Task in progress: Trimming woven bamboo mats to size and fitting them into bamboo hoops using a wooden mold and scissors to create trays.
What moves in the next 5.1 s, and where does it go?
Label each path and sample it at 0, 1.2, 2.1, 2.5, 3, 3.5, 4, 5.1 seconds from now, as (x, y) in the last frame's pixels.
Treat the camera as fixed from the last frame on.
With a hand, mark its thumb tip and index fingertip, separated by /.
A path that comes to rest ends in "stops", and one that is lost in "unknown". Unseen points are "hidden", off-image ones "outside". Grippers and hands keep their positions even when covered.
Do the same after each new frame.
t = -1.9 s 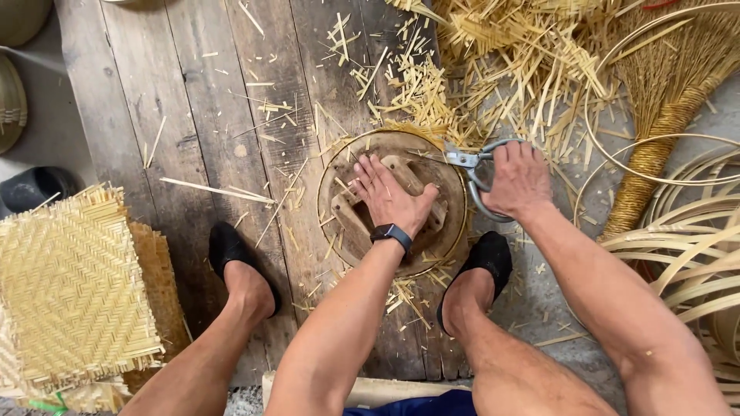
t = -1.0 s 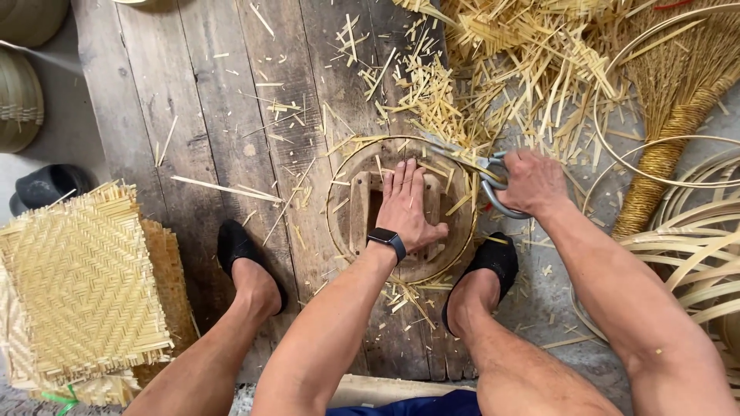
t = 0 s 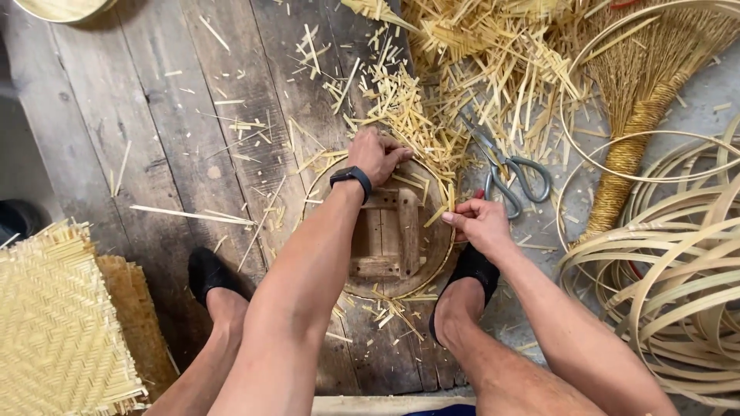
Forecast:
round wooden mold: (379, 229) (375, 192) (356, 177) (452, 193) (429, 194) (329, 201) (329, 201) hidden
round woven bamboo tray: (379, 229) (364, 201) (291, 200) (323, 234) outside stops
square woven bamboo mat: (52, 329) (52, 329) (52, 329) (52, 329) (52, 329) (52, 329) outside (357, 196)
left hand: (409, 149)/(396, 146) (329, 249)/(322, 251) (326, 267)/(301, 237) (319, 282)/(321, 277) (339, 184)/(356, 185) (191, 249)/(137, 251) outside (287, 228)/(277, 232)
right hand: (449, 210)/(453, 212) (444, 226)/(450, 212) (356, 185)/(351, 159) (492, 208)/(469, 187) (483, 209)/(447, 183) (424, 210)/(416, 202) (430, 202)/(422, 202) (371, 221)/(373, 178)

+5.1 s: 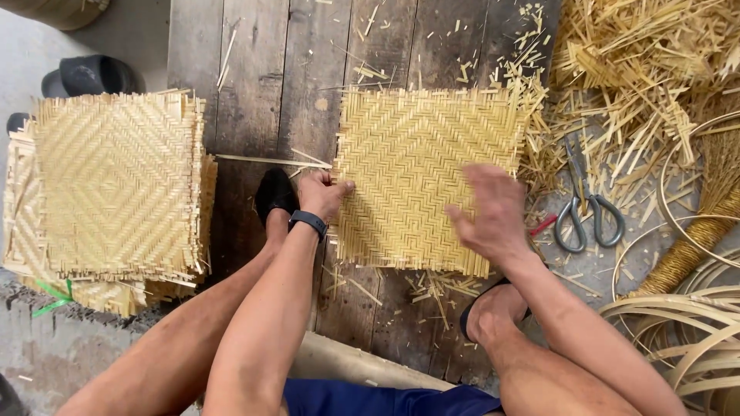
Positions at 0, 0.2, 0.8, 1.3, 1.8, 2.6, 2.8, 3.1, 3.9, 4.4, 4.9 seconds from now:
square woven bamboo mat: (430, 179) (430, 168) (429, 160) (405, 168) (411, 167) (424, 162) stops
thin bamboo hoop: hidden hidden hidden outside outside (513, 156) (503, 125) (488, 113) (488, 167) (412, 161) (415, 160)
left hand: (349, 184)/(337, 184) (352, 180)/(340, 181) (352, 170)/(337, 161) (345, 174)/(329, 163) (349, 174)/(306, 152) (343, 128)/(372, 146) (338, 147)/(365, 176) (327, 153)/(357, 178) (322, 141)/(335, 184) (323, 160)/(321, 140) (341, 162)/(336, 150)
right hand: (452, 204)/(473, 164) (419, 218)/(420, 174) (422, 210)/(420, 169) (685, 239)/(703, 232) outside outside/(694, 129) outside/(689, 134) (722, 110)/(662, 135) (711, 136)/(661, 163) (514, 160)/(523, 134) (500, 165)/(509, 151)

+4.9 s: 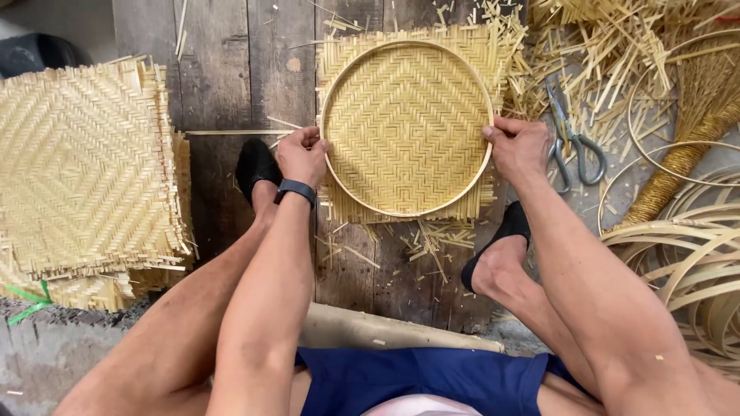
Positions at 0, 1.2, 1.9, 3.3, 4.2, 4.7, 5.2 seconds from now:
round wooden mold: hidden hidden hidden hidden hidden (447, 142) (434, 158)
square woven bamboo mat: (409, 125) (409, 125) (420, 126) (412, 137) (398, 152) (448, 142) (435, 158)
thin bamboo hoop: (407, 127) (406, 133) (419, 136) (412, 140) (398, 154) (447, 144) (434, 158)
left hand: (324, 139)/(317, 127) (327, 151)/(323, 141) (409, 42)/(411, 43) (362, 68)/(353, 95) (310, 135)/(321, 144) (342, 117)/(363, 122) (413, 167)/(382, 127)
right hand: (487, 127)/(495, 112) (488, 137)/(497, 126) (387, 190)/(386, 155) (376, 216)/(378, 175) (498, 136)/(495, 144) (565, 117)/(514, 120) (450, 159)/(480, 109)

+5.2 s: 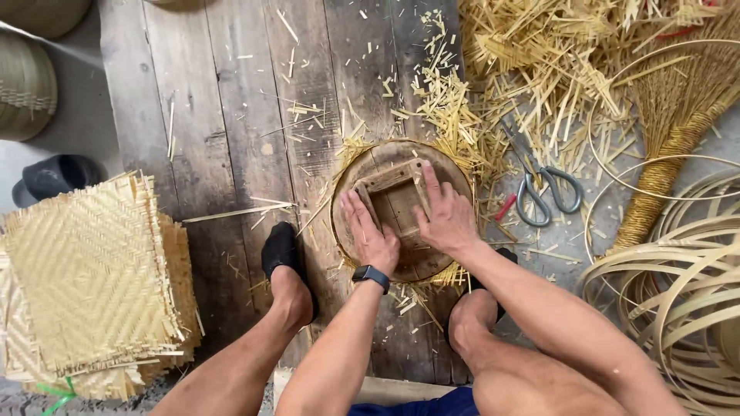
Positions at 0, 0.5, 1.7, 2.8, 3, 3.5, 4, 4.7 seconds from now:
large gray metal scissors: (536, 176) (536, 176) (487, 168) (496, 175) (505, 177) (508, 170) (491, 165) (479, 167)
round wooden mold: (401, 210) (403, 217) (406, 201) (411, 195) (413, 192) (411, 197) stops
square woven bamboo mat: (401, 210) (403, 217) (405, 201) (411, 195) (413, 192) (411, 197) stops
thin bamboo hoop: (401, 210) (403, 217) (406, 201) (411, 195) (413, 192) (411, 197) stops
left hand: (385, 221)/(347, 191) (382, 234)/(359, 193) (394, 188)/(357, 137) (463, 207)/(393, 159) (462, 220)/(408, 155) (445, 241)/(424, 160) (455, 192)/(385, 168) (452, 218)/(408, 164)
right hand: (419, 208)/(435, 159) (447, 204)/(459, 173) (489, 183)/(514, 169) (502, 185)/(524, 181) (512, 188)/(530, 181) (511, 184)/(534, 173) (507, 178)/(521, 168) (490, 178)/(510, 166)

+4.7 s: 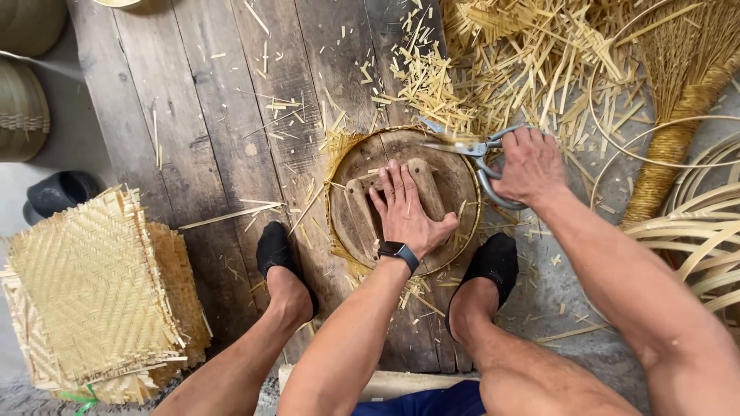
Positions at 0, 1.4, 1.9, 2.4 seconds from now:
left hand: (451, 215)/(399, 162) (439, 182)/(380, 175) (444, 205)/(392, 176) (443, 224)/(399, 179)
right hand: (492, 166)/(515, 151) (483, 176)/(510, 145) (494, 164)/(514, 153) (477, 162)/(508, 150)

